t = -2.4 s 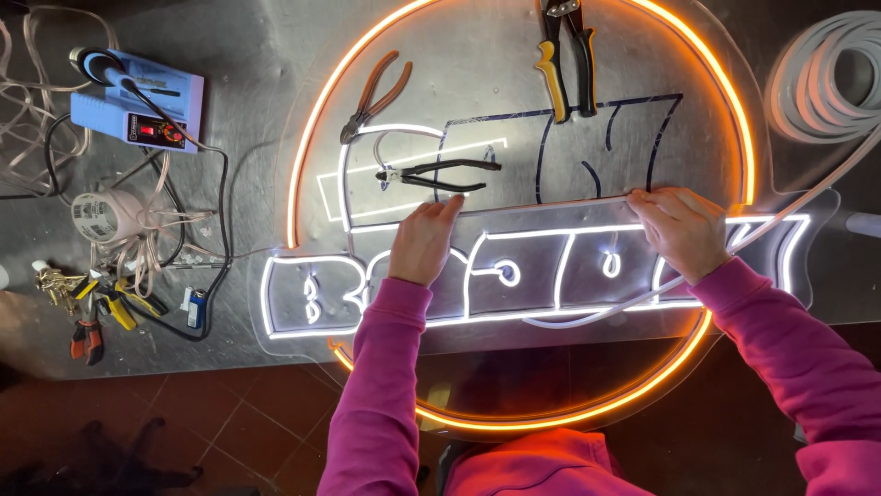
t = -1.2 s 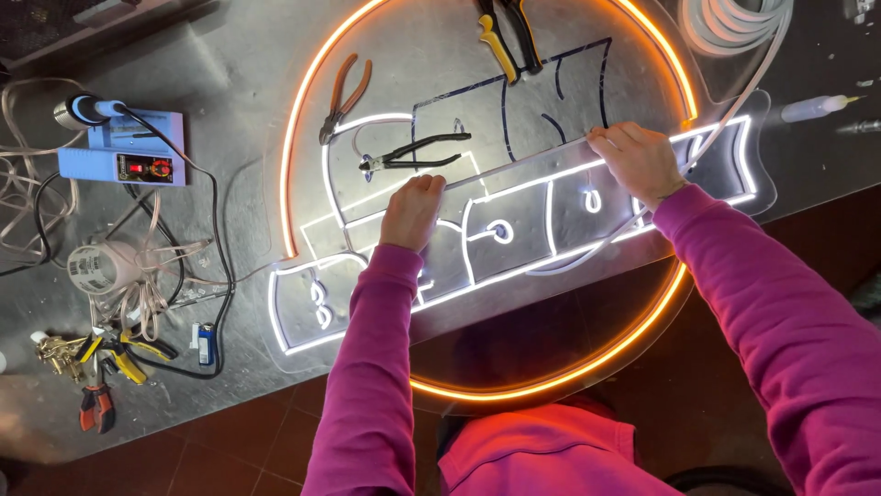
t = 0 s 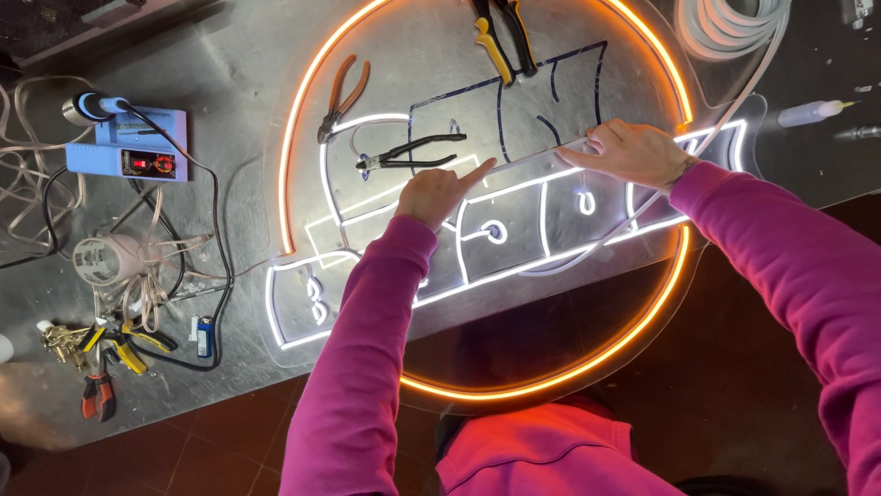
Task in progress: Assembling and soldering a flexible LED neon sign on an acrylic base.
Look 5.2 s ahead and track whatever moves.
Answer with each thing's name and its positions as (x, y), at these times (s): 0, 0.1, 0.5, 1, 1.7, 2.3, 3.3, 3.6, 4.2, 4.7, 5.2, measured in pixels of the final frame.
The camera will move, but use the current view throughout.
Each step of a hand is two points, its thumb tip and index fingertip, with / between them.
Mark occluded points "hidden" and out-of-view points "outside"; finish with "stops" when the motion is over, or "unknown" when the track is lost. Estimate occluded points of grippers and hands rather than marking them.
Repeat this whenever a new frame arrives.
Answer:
right hand: (591, 135)/(561, 148) (592, 133)/(568, 146) (593, 132)/(574, 146) (592, 132)/(581, 146) (595, 131)/(576, 143) (592, 129)/(575, 144) (592, 132)/(586, 128) (595, 131)/(577, 134) (596, 132)/(573, 140) (591, 134)/(588, 142) (585, 137)/(587, 142)

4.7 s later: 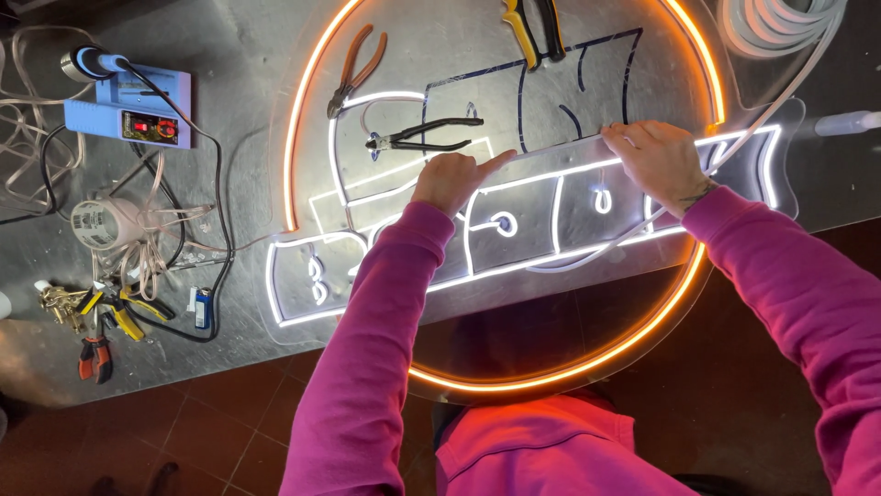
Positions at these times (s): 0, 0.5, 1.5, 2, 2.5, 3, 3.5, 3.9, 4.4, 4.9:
left hand: (457, 174)/(509, 150) (458, 173)/(509, 149) (457, 172)/(507, 147) (450, 172)/(485, 141) (447, 168)/(468, 148) (448, 169)/(455, 179) (457, 168)/(475, 165) (465, 170)/(524, 151) stops
right hand: (613, 129)/(609, 137) (607, 132)/(608, 138) (595, 136)/(593, 132) (590, 145)/(591, 134) (587, 155)/(594, 136) stops

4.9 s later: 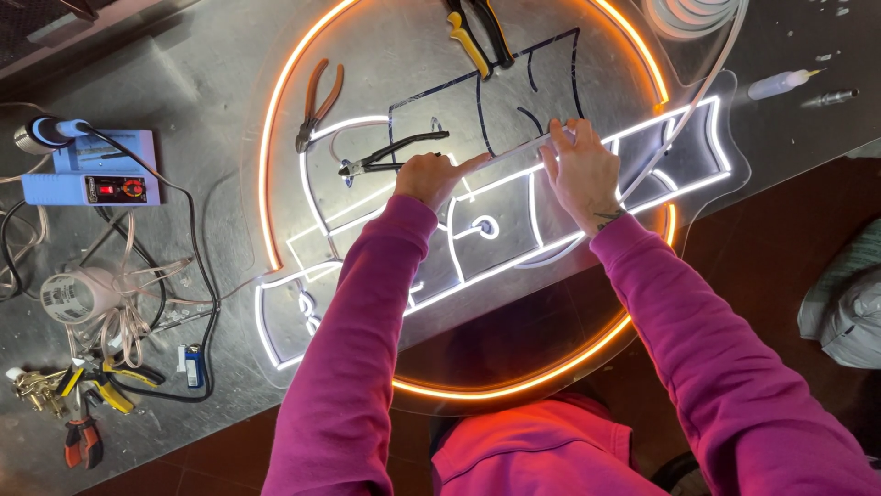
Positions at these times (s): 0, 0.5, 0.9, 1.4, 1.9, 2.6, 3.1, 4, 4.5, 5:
right hand: (541, 147)/(553, 125) (542, 149)/(554, 125) (542, 148)/(554, 126) (543, 148)/(554, 124) (538, 147)/(553, 125) (543, 143)/(550, 133) (552, 141)/(556, 140) (560, 137)/(556, 134) (556, 131)/(559, 136) (563, 129)/(556, 134)

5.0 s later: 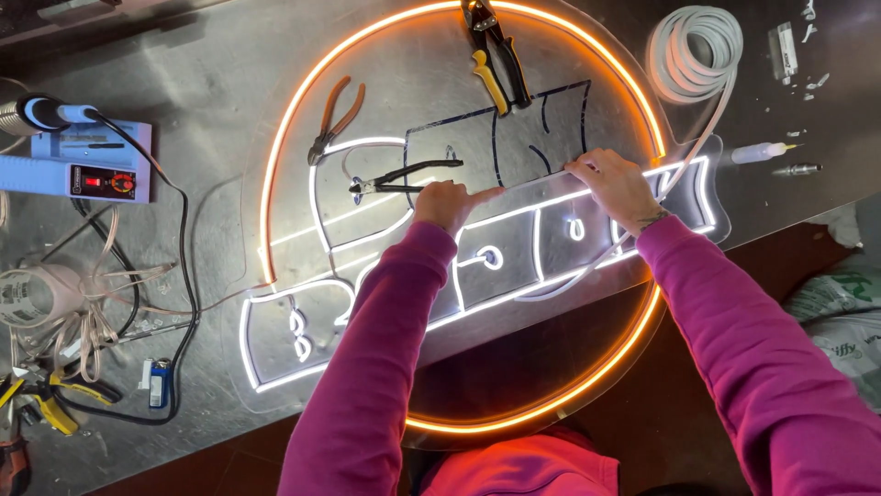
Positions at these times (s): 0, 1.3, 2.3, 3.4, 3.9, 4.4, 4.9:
right hand: (579, 166)/(572, 169) (578, 177)/(560, 188) stops

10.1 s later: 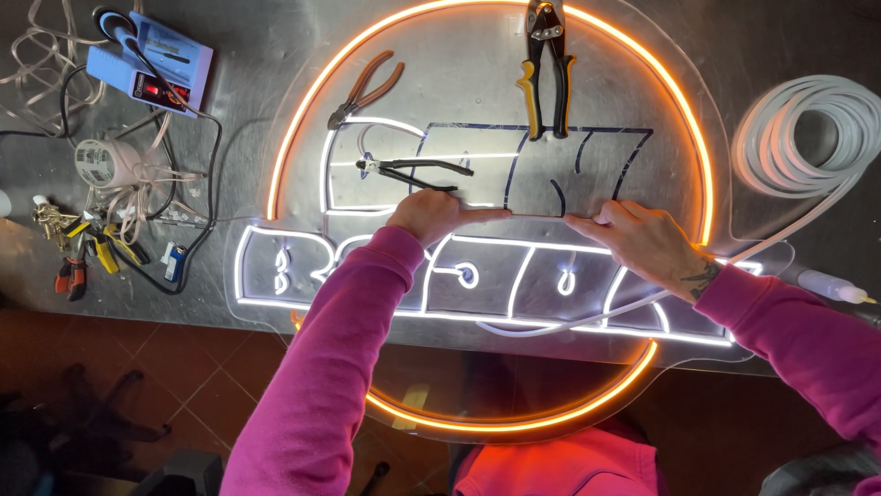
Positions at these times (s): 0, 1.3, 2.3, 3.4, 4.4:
left hand: (447, 211)/(507, 204) (434, 205)/(460, 197) (423, 214)/(421, 214) (418, 216)/(423, 211) (435, 212)/(490, 205)

